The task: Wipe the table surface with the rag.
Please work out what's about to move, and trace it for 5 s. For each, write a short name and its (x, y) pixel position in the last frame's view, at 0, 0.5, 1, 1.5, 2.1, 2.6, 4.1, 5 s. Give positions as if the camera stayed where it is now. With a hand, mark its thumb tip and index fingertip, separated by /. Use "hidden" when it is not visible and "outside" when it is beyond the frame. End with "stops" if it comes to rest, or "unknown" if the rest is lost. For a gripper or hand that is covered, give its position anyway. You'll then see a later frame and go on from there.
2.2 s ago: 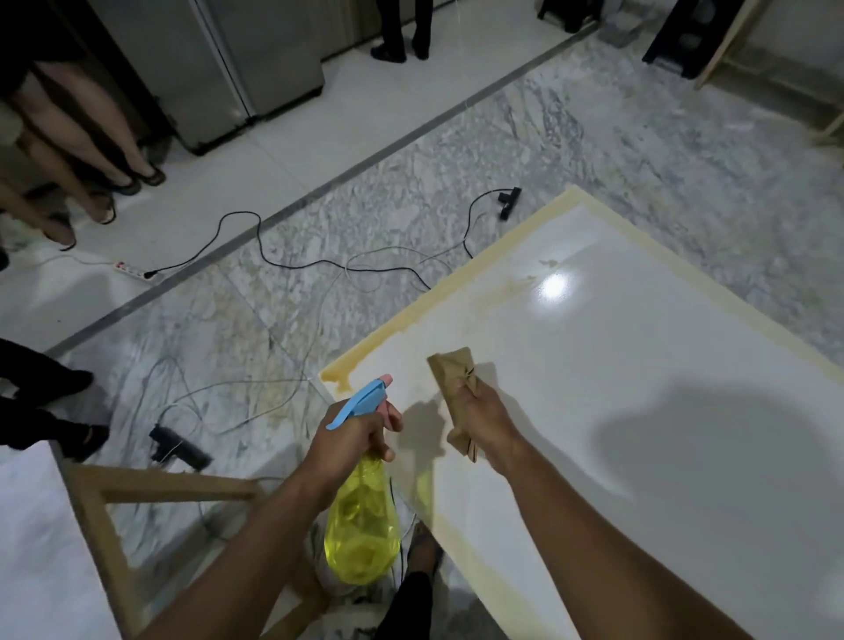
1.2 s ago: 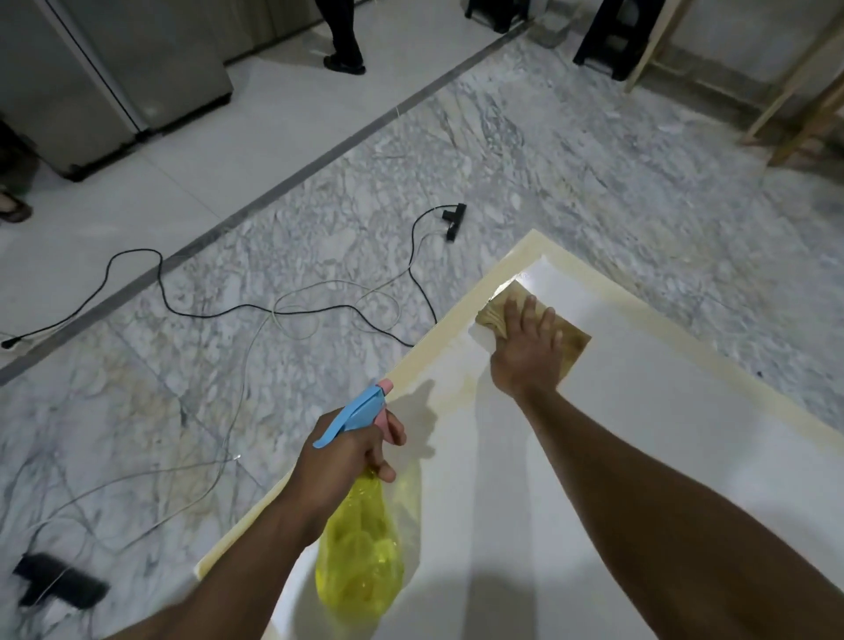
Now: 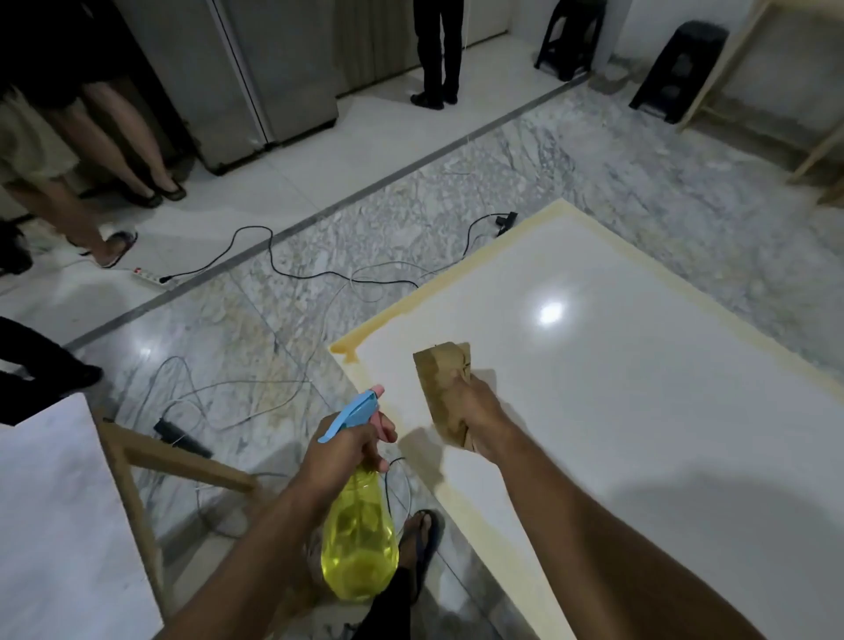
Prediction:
yellow spray bottle: (359, 517) outside outside outside outside outside outside outside
folded brown rag: (446, 389) (725, 513) outside outside outside outside outside hidden
left hand: (372, 449)/(393, 429) (609, 575)/(665, 577) outside outside outside outside outside outside
right hand: (454, 370)/(443, 380) (753, 507)/(721, 493) outside outside outside outside outside unknown

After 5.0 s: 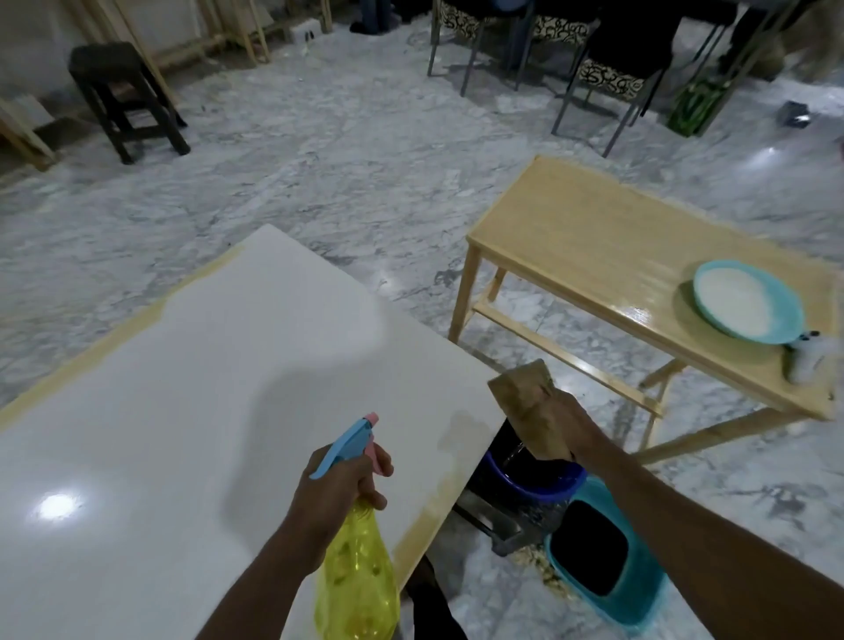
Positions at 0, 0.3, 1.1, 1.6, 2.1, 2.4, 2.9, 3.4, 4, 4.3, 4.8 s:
yellow spray bottle: (356, 561) (300, 634) outside (80, 496) (94, 390) (79, 395) (25, 449) outside outside outside hidden
folded brown rag: (530, 409) (414, 415) (169, 442) (185, 353) (252, 209) (250, 227) (206, 284) (70, 377) outside outside outside
left hand: (363, 482)/(383, 468) (321, 536)/(346, 502) (63, 548)/(86, 493) (97, 403)/(110, 363) (102, 342)/(111, 321) (81, 367)/(105, 351) (32, 413)/(29, 391) outside outside outside unknown
right hand: (520, 392)/(519, 404) (424, 397)/(410, 400) (150, 409)/(160, 422) (182, 345)/(177, 344) (243, 207)/(255, 210) (247, 238)/(257, 227) (171, 291)/(183, 276) (26, 396)/(41, 367) outside outside outside

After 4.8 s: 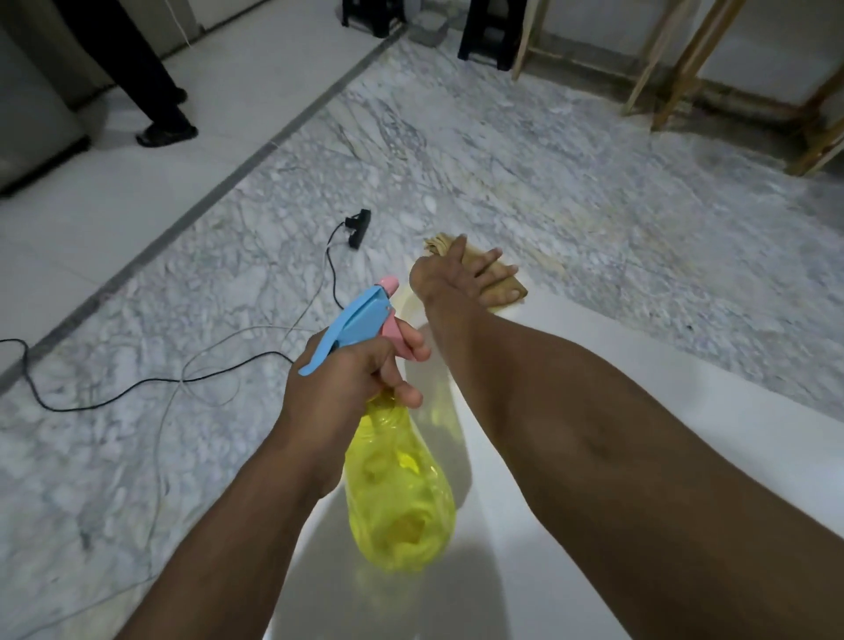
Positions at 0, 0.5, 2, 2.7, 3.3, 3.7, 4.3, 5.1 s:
yellow spray bottle: (393, 459) (360, 538) outside (306, 596) outside outside hidden hidden
folded brown rag: (477, 271) (373, 231) (472, 308) (431, 291) (328, 456) (221, 633) outside outside
left hand: (388, 383)/(413, 323) (349, 443)/(383, 410) (364, 516)/(395, 506) (290, 499)/(315, 454) outside outside unknown
right hand: (429, 262)/(465, 239) (369, 230)/(376, 238) (467, 278)/(457, 293) (391, 303)/(395, 280) (263, 492)/(277, 452) outside outside outside

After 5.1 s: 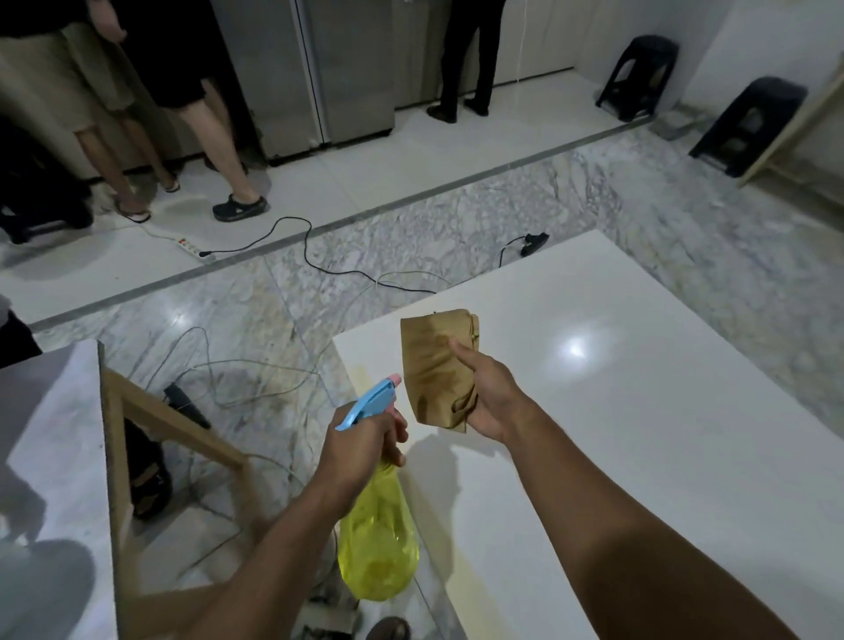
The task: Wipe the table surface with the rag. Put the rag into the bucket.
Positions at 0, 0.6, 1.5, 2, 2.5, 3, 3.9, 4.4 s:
yellow spray bottle: (377, 512) (325, 480) (287, 497) outside outside outside hidden hidden
folded brown rag: (439, 368) (387, 349) (375, 385) (454, 533) outside outside hidden hidden
left hand: (385, 436)/(406, 390) (334, 414)/(353, 392) (292, 442)/(311, 425) (372, 569)/(404, 552) outside outside unknown
right hand: (448, 344)/(426, 356) (389, 324)/(384, 336) (361, 417)/(347, 397) (430, 587)/(413, 553) outside outside unknown

